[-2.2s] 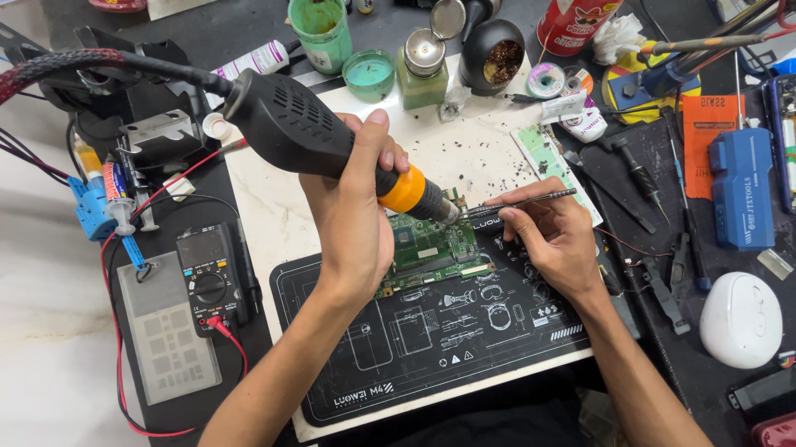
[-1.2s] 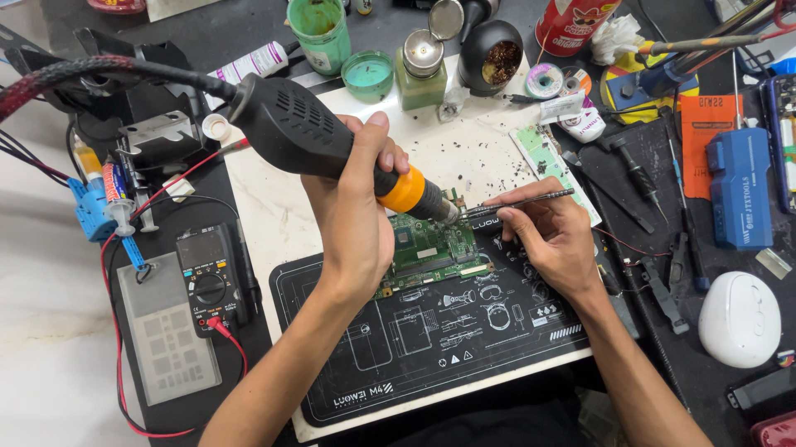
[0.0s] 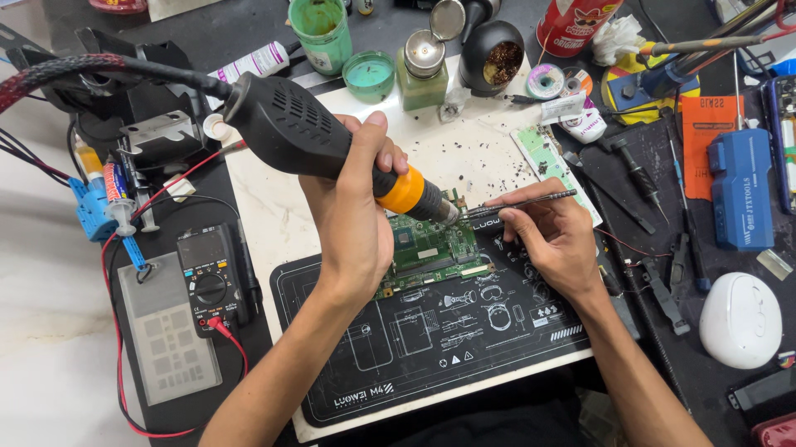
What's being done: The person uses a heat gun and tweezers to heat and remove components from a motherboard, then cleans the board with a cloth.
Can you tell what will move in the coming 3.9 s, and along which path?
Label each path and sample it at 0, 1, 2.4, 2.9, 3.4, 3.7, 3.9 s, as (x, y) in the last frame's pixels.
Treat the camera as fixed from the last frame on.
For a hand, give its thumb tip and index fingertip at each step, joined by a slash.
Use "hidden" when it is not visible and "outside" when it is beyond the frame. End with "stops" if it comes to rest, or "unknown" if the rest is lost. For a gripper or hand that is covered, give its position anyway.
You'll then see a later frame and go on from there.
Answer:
black and orange heat gun: (321, 143) (323, 141) (50, 28) (93, 39) (28, 56) stops
metal tweezers: (520, 202) (521, 202) (486, 240) (501, 231) (548, 224) (540, 231) (532, 248)
left hand: (378, 123)/(359, 137) (379, 122)/(360, 136) outside (46, 18)/(52, 37) (79, 98)/outside (409, 303)/(374, 199) (405, 305)/(395, 208)
right hand: (507, 211)/(508, 201) (508, 211)/(508, 201) (471, 244)/(475, 229) (482, 232)/(493, 211) (532, 224)/(546, 215) (528, 235)/(539, 222) (524, 252)/(523, 235)

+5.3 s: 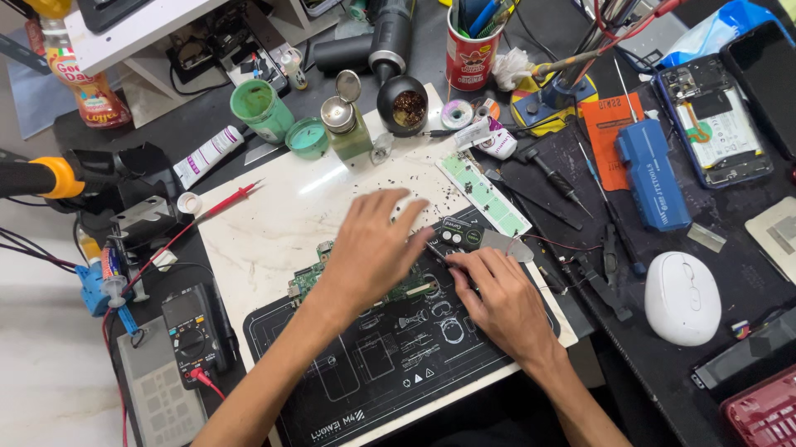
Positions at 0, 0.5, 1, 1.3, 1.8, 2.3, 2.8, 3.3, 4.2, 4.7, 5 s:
metal tweezers: (455, 267) (444, 259) (446, 262) (450, 270) (462, 273) (453, 284) stops
blue tissue pack: (721, 31) (721, 31) (721, 31) (721, 31) (721, 31) (716, 49) (710, 63) (754, 32) (699, 127) (717, 124) (738, 135)
white tissue: hidden hidden hidden hidden hidden hidden hidden hidden (747, 120) outside outside
left hand: (432, 233)/(423, 201) (413, 188)/(410, 170) (440, 194)/(441, 178) (514, 197)/(520, 175) (720, 126)/(719, 112) (734, 45)/(733, 25) (709, 53)/(697, 48) (781, 4)/outside (696, 81)/(686, 75) (704, 88)/(715, 54) (741, 95)/(754, 62)
right hand: (456, 278)/(453, 258) (455, 277)/(453, 261) (462, 274)/(462, 261) (458, 273)/(466, 262) (483, 278)/(491, 272) (792, 262)/outside (710, 177)/outside (728, 188)/outside (739, 181)/outside outside outside

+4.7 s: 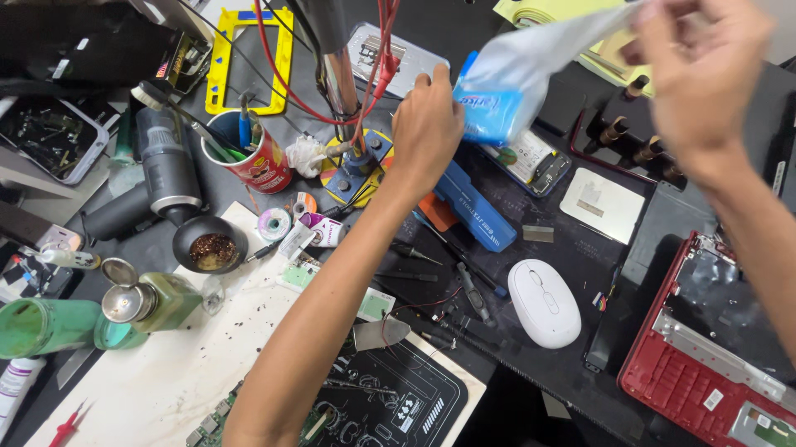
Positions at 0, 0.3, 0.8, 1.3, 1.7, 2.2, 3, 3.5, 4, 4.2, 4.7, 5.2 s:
blue tissue pack: (495, 106) (512, 109) (505, 111) (472, 117) stops
white tissue: (547, 52) (552, 52) (557, 65) (400, 170) (280, 335) outside outside outside outside outside outside outside
left hand: (452, 102)/(443, 74) (480, 96)/(472, 70) (492, 138)/(485, 78) (397, 242)/(408, 179) (264, 437)/(271, 397) outside outside outside outside outside outside outside
right hand: (653, 21)/(640, 26) (623, 44)/(631, 39) (642, 41)/(647, 33) (440, 103)/(435, 103) (320, 271)/(325, 270) outside outside/(317, 444) outside outside (366, 445)/outside outside outside

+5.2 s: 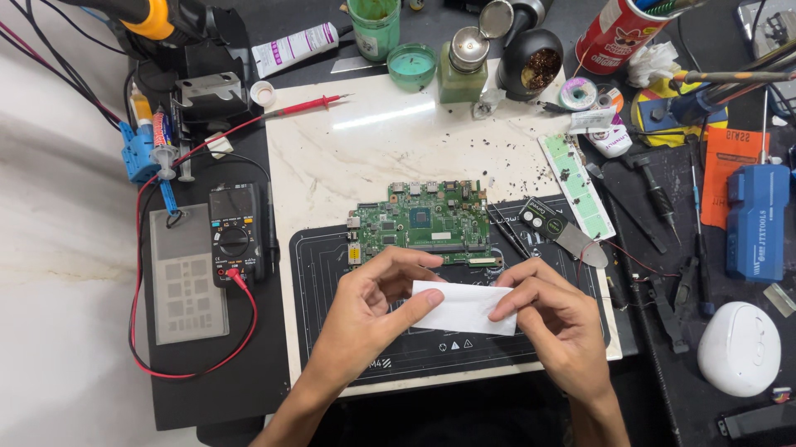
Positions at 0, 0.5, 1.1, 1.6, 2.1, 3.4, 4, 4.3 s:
white tissue: (464, 308) (460, 310) (464, 309) (449, 296) (453, 313) (497, 186) (481, 36) (479, 40)
left hand: (438, 300)/(440, 265) (438, 305)/(443, 268) (446, 323)/(456, 276) (442, 294)/(435, 295) (427, 298)/(449, 304) (468, 215)/(451, 167) (469, 94)/(459, 32) (474, 86)/(453, 43)
right hand: (518, 308)/(498, 318) (514, 317)/(497, 331) (494, 291)/(486, 290) (455, 295)/(456, 284) (484, 306)/(469, 308) (508, 198)/(504, 182) (476, 72)/(467, 29) (477, 71)/(469, 28)

